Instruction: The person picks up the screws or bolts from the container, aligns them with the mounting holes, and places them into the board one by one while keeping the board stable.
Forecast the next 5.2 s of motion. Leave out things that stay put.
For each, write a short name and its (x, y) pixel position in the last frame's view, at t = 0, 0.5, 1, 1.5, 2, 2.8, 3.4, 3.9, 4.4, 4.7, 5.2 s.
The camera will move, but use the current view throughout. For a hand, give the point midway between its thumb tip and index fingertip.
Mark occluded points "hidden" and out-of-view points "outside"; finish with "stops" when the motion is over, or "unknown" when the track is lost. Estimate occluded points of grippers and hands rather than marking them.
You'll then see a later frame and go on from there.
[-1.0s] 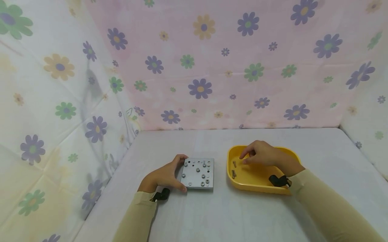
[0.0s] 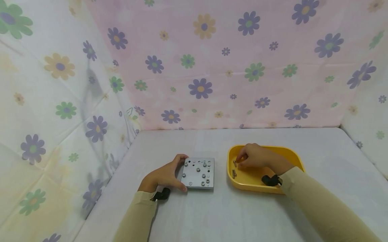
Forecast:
small silver screw: (235, 164) (234, 163) hidden hidden hidden (234, 160) (231, 154) (229, 151) (226, 153) (223, 152) (217, 157)
right hand: (233, 164) (230, 165) (228, 165) (229, 165) (231, 164) (231, 160) (228, 155) (226, 153) (222, 154) (219, 154) (214, 157)

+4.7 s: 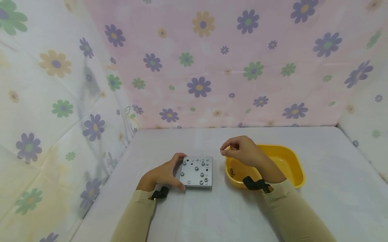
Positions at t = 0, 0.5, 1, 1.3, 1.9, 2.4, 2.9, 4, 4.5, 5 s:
small silver screw: (221, 151) (215, 156) (211, 160) (209, 162) (207, 166) stops
right hand: (218, 153) (212, 156) (207, 160) (205, 162) (202, 166) (202, 166) (202, 167) (203, 167) stops

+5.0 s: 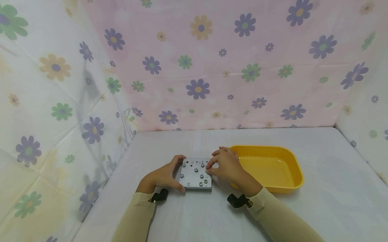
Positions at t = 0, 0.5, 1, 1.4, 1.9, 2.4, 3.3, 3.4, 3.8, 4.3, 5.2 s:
right hand: (203, 171) (203, 172) (203, 169) (206, 166) (210, 164) (216, 162) (225, 161) (226, 161) (230, 164) (233, 168) (230, 175)

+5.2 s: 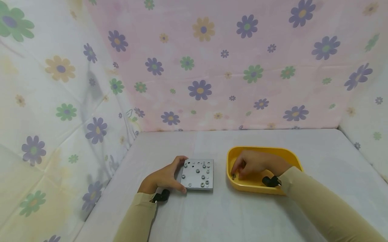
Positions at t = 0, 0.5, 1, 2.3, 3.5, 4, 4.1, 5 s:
small silver screw: (234, 175) (238, 174) (239, 173) (236, 170) hidden hidden hidden (237, 153)
small silver screw: (233, 177) (235, 174) (235, 174) hidden hidden hidden hidden (238, 167)
right hand: (232, 176) (233, 174) (233, 175) (231, 172) (230, 168) (229, 165) (230, 164) (232, 152)

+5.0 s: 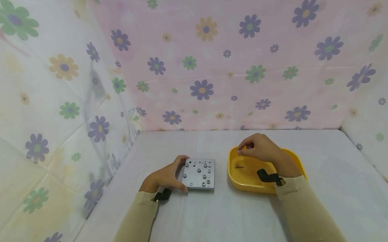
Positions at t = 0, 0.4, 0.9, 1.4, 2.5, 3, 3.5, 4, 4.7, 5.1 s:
small silver screw: (239, 153) (234, 153) (228, 153) (218, 157) (210, 162) stops
right hand: (234, 152) (230, 153) (224, 154) (214, 158) (206, 163) stops

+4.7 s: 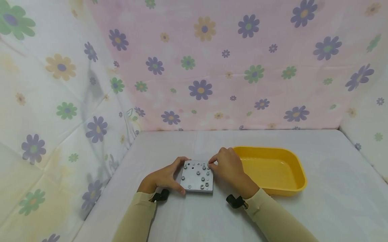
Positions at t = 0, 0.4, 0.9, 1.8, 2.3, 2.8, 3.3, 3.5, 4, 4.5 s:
right hand: (205, 165) (205, 165) (206, 164) (210, 163) (214, 162) (218, 161) (224, 162) (226, 163) (232, 162) (232, 165)

